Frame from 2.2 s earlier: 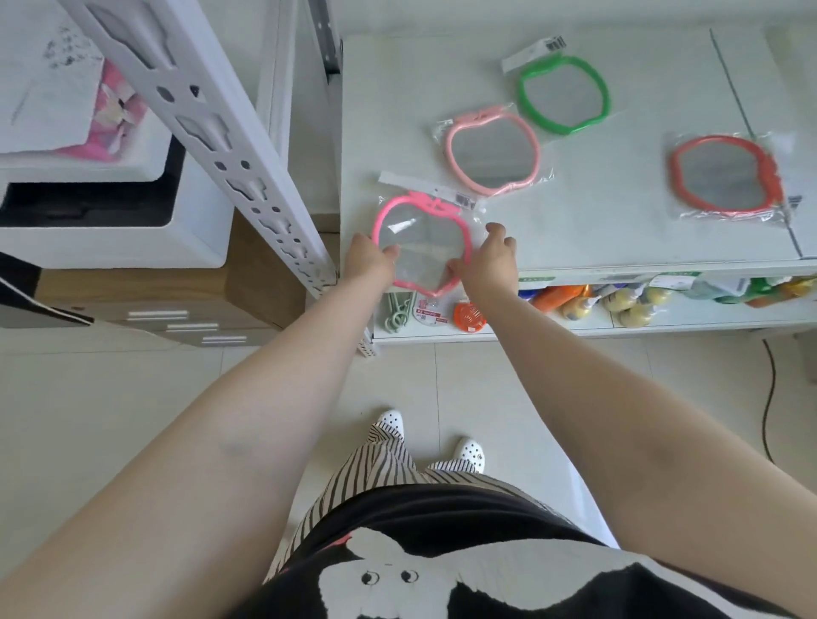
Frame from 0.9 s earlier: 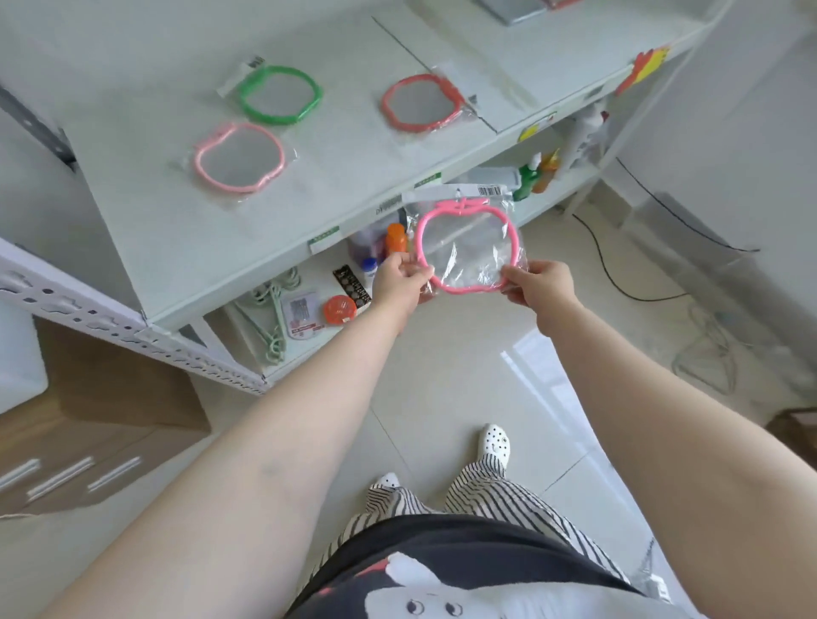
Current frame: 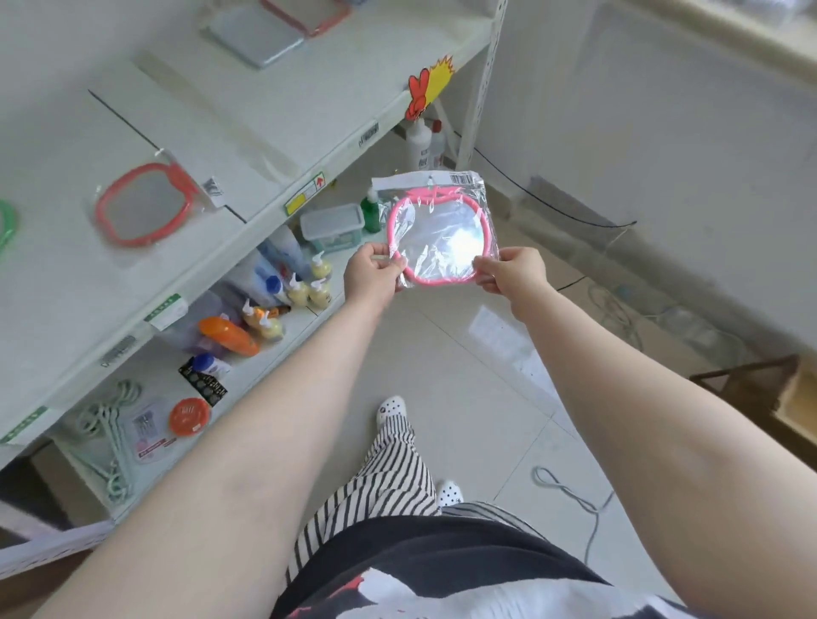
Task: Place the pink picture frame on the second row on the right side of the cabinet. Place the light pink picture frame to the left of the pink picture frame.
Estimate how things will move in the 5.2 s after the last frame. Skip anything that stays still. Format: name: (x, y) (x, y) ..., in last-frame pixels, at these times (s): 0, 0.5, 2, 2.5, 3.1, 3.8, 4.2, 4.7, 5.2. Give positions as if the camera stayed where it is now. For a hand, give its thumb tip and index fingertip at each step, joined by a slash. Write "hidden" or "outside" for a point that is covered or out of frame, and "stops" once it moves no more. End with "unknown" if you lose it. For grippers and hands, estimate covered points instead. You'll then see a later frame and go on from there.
pink apple-shaped frame: (439, 236) (475, 131) outside (413, 10) (413, 17) (411, 21) (415, 10) stops
left hand: (401, 259)/(391, 253) (439, 138)/(431, 138) (405, 6)/outside (410, 22)/(408, 20) (429, 15)/outside (439, 18)/(401, 3) (415, 7)/outside (353, 55)/(329, 47) (258, 225)/(234, 219)
right hand: (477, 265)/(482, 274) (506, 151)/(516, 167) outside outside outside (442, 12)/outside outside (377, 31)/(361, 20) (286, 179)/(267, 172)

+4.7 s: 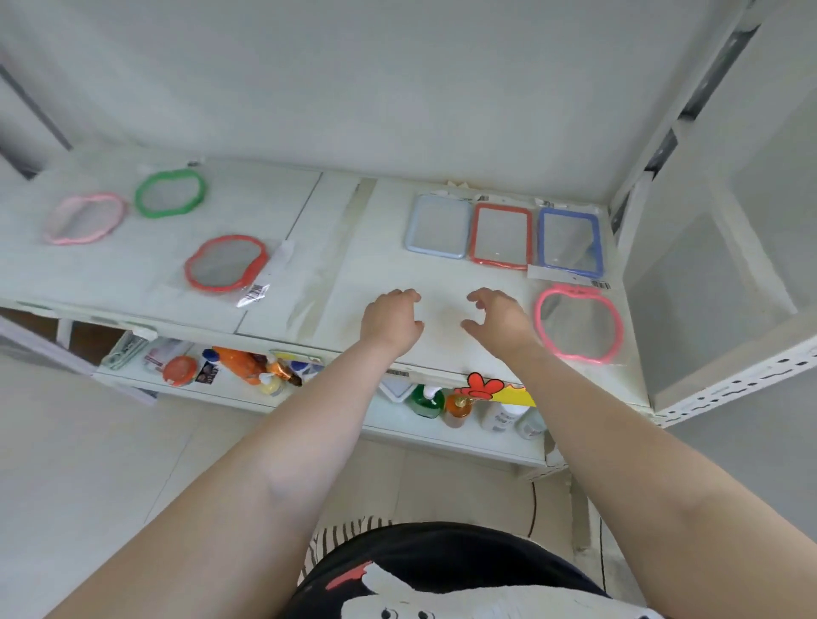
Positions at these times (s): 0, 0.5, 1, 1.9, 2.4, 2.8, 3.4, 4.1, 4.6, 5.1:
light pink apple-shaped frame: (86, 218) (86, 218) (86, 218) (86, 218) (81, 218) (85, 223) (25, 222) (70, 321) (185, 423) (314, 398)
left hand: (417, 318)/(415, 293) (178, 358)/(186, 336) (86, 337)/(92, 317) outside (17, 234)/(28, 224) (30, 223)/(45, 225) outside (55, 275)/(73, 274) (173, 366)/(186, 357) (320, 342)/(311, 336)
right hand: (465, 320)/(470, 298) (240, 350)/(247, 329) (131, 323)/(136, 303) (25, 273)/(46, 258) (72, 229)/(106, 214) (78, 224)/(84, 226) (4, 235)/(10, 233) (15, 354)/(45, 355) (143, 473)/(188, 476) (302, 444)/(308, 457)

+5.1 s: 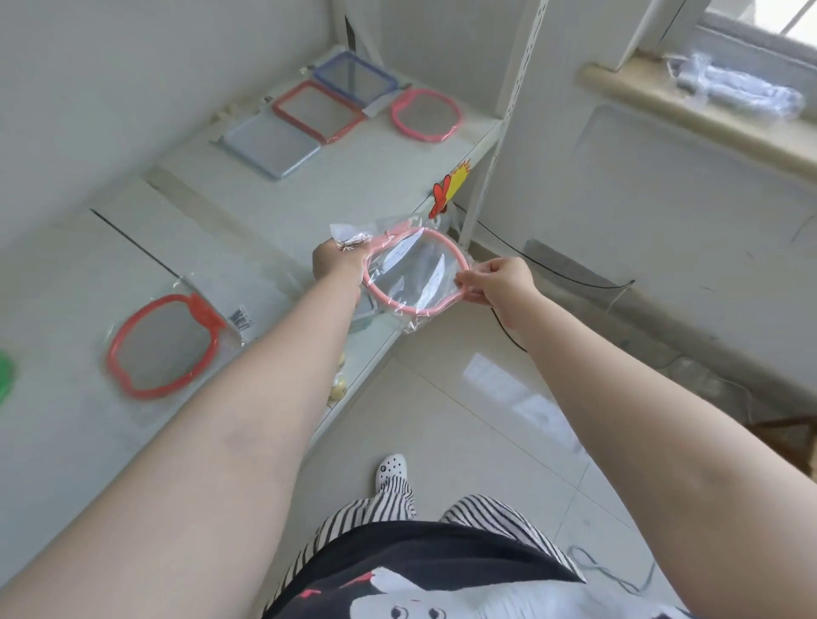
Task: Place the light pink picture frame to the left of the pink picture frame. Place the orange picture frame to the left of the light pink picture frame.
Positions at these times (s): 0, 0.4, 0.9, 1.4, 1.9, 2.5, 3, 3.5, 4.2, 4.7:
light pink apple-shaped frame: (416, 271) (438, 210) (416, 159) (390, 143) (388, 146) (385, 155) stops
left hand: (371, 243)/(360, 250) (399, 187)/(387, 195) (378, 149)/(350, 157) (351, 133)/(323, 136) (408, 140)/(376, 112) (410, 151)/(377, 122) (406, 143)/(384, 125) (397, 165)/(383, 144) (349, 333)/(327, 308) (179, 560)/(160, 525)
right hand: (457, 282)/(469, 281) (475, 219)/(487, 220) (453, 156)/(466, 147) (424, 142)/(433, 132) (420, 143)/(431, 137) (419, 143)/(427, 128) (422, 136)/(428, 117) (437, 150)/(426, 132) (383, 277)/(355, 260) (250, 470)/(212, 452)

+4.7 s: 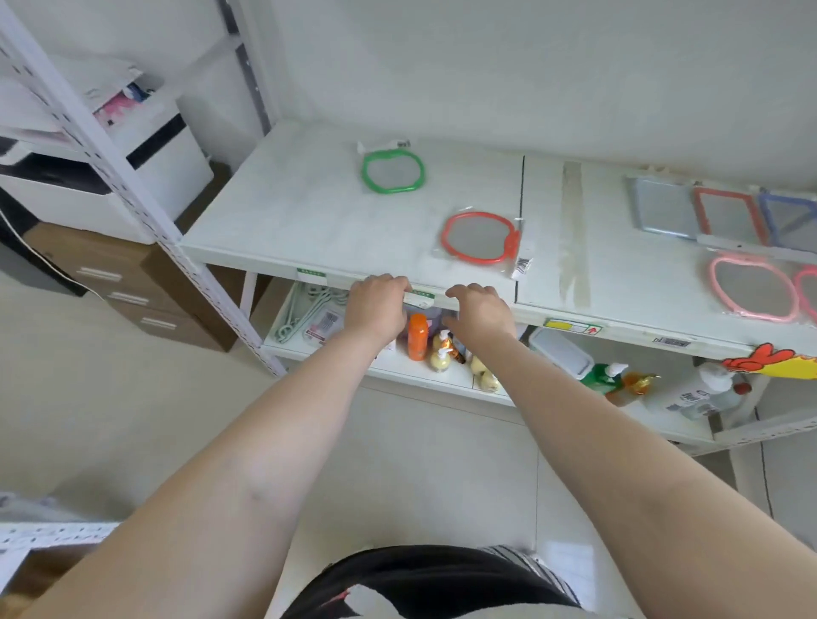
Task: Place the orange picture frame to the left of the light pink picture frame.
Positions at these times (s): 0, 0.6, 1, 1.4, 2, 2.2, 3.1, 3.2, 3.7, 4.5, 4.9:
orange apple-shaped frame: (480, 237) (480, 237) (480, 237) (480, 237) (481, 239) (483, 242) (449, 223) (442, 223) (446, 275) (612, 393) (644, 381)
left hand: (395, 302)/(406, 284) (357, 251)/(372, 232) (358, 216)/(373, 202) (399, 196)/(417, 189) (455, 237)/(456, 227) (449, 238)/(451, 233) (407, 221)/(406, 217) (403, 224)/(398, 216) (402, 277)/(399, 270) (563, 377)/(560, 364) (601, 366)/(600, 352)
right hand: (454, 313)/(451, 288) (412, 259)/(416, 239) (420, 232)/(426, 215) (447, 242)/(462, 231) (480, 256)/(492, 262) (485, 258)/(498, 264) (464, 228)/(472, 236) (454, 236)/(452, 244) (447, 303)/(454, 305) (639, 446)/(649, 451) (672, 431)/(684, 434)

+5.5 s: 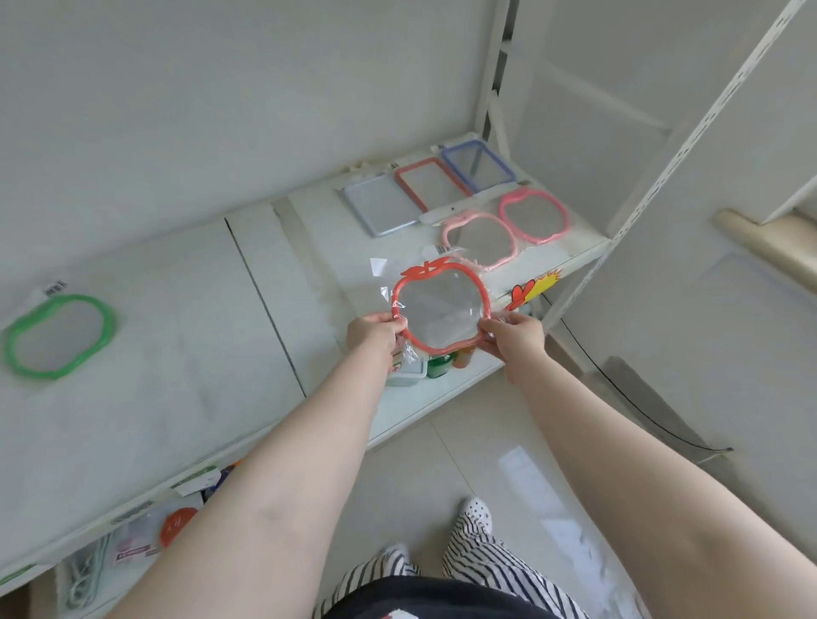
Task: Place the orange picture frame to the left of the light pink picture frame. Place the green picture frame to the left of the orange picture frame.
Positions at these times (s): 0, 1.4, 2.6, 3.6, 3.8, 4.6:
orange apple-shaped frame: (440, 308) (416, 275) (413, 274) (420, 265) stops
left hand: (408, 324)/(400, 316) (391, 283)/(366, 279) (447, 278)/(415, 249) (293, 385)/(277, 360) (211, 508)/(192, 477) outside
right hand: (479, 327)/(484, 323) (459, 264)/(467, 266) (465, 264)/(479, 254) (347, 349)/(336, 333) (284, 434)/(272, 413) outside

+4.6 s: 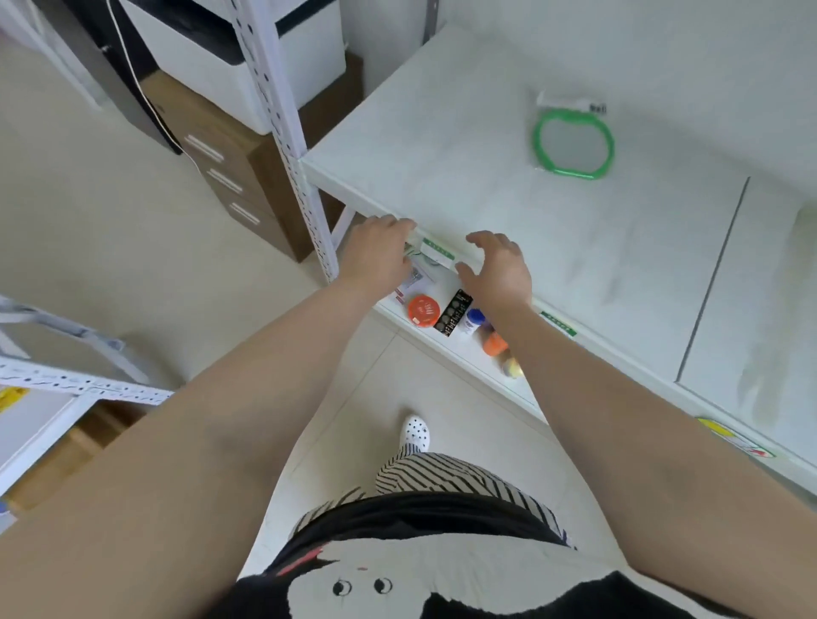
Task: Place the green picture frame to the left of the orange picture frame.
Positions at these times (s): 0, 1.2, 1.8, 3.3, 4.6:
green apple-shaped frame: (573, 144) (573, 144) (574, 149) (552, 344) outside
left hand: (406, 253)/(410, 220) (485, 138)/(495, 124) (549, 147)/(536, 135) (520, 298)/(524, 289) outside
right hand: (464, 264)/(470, 237) (544, 180)/(572, 173) (589, 168)/(621, 164) (559, 394)/(559, 406) outside

